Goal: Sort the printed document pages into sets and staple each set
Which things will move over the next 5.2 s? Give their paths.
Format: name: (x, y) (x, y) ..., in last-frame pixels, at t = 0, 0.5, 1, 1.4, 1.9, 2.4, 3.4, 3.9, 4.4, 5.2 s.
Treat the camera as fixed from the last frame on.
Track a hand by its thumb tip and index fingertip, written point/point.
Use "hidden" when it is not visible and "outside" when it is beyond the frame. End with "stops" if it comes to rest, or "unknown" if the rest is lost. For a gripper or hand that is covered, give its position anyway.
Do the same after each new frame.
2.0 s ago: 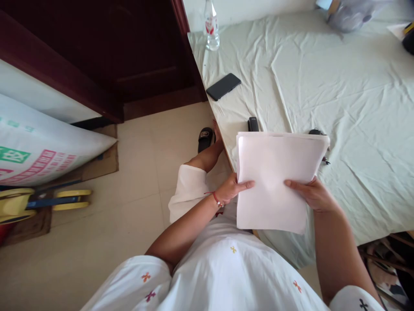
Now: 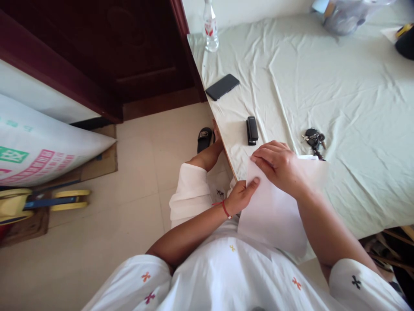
left hand: (260, 178)/(263, 191) (256, 178)/(262, 193) (256, 174)/(255, 191) (262, 165)/(265, 174) (260, 166)/(257, 182) (257, 165)/(260, 180) (257, 166)/(258, 178) (263, 171)/(267, 179) stops
right hand: (254, 157)/(252, 162) (261, 156)/(263, 159) (265, 159)/(261, 162) (263, 159)/(257, 157) (263, 159)/(261, 162) (266, 160)/(263, 155) (279, 161)/(276, 157) (278, 162)/(274, 163) (278, 162)/(275, 164) (263, 166)/(254, 161)

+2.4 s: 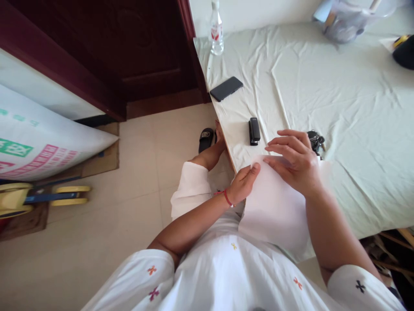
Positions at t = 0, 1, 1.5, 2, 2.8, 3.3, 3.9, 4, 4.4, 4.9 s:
stack of white document pages: (278, 206) (280, 205) (280, 207) (280, 208) (281, 209) (279, 193) (279, 203) (281, 204) (273, 204) (274, 185)
left hand: (260, 163)/(261, 178) (259, 164)/(260, 176) (265, 168)/(268, 177) (264, 167)/(267, 179) (266, 169)/(268, 178) (270, 193)/(270, 188) (268, 215)/(268, 207) (271, 226)/(270, 213) (264, 229)/(255, 230) (253, 164)/(254, 164)
right hand: (268, 158)/(265, 153) (281, 160)/(278, 156) (280, 160)/(275, 161) (279, 160)/(277, 162) (266, 164)/(257, 158) (277, 147)/(271, 152) (274, 150)/(273, 156) (274, 151)/(272, 157) (262, 156)/(261, 161) (261, 141)/(261, 147)

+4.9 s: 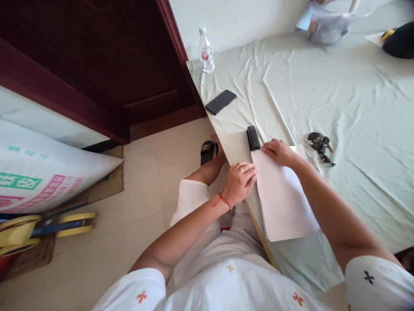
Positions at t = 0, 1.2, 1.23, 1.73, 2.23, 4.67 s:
stack of white document pages: (283, 195) (279, 192) (280, 191) (281, 212) (279, 207) (278, 199)
left hand: (256, 175)/(258, 174) (246, 152)/(259, 146) (247, 152)/(258, 145) (253, 173)/(251, 180) (246, 167)/(244, 176) (231, 191)/(230, 189)
right hand: (262, 149)/(263, 154) (260, 147)/(262, 153) (261, 147)/(262, 153) (260, 162)/(260, 168) (292, 165)/(293, 159) (297, 170)/(299, 171)

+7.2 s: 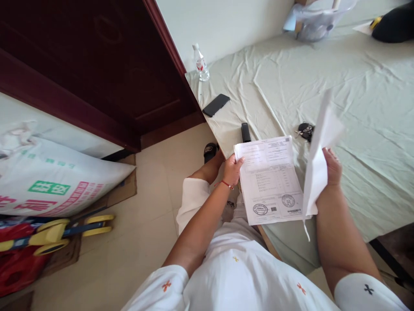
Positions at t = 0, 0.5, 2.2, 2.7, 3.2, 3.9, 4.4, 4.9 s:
stack of white document pages: (272, 181) (275, 178) (271, 181) (278, 174) (275, 174) (281, 170) (269, 179) (270, 177)
right hand: (319, 149)/(318, 152) (291, 154)/(296, 147) unknown

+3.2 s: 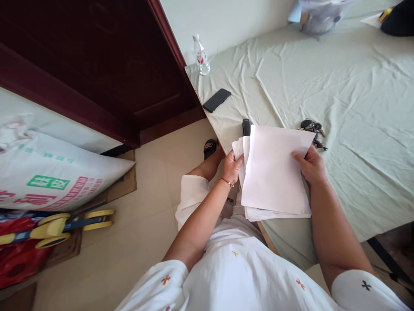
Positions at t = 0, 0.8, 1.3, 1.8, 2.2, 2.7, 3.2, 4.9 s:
left hand: (248, 154)/(244, 149) (240, 150)/(243, 150) (248, 157)/(243, 150) (249, 156)/(242, 150) (249, 156)/(240, 149) (250, 157)/(233, 138) (247, 156)/(237, 141) unknown
right hand: (293, 153)/(298, 148) (305, 149)/(307, 147) unknown

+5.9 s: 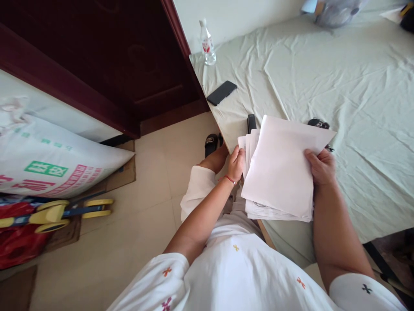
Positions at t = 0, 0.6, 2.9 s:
right hand: (304, 152)/(305, 148) (303, 151)/(304, 148) (319, 149)/(320, 151)

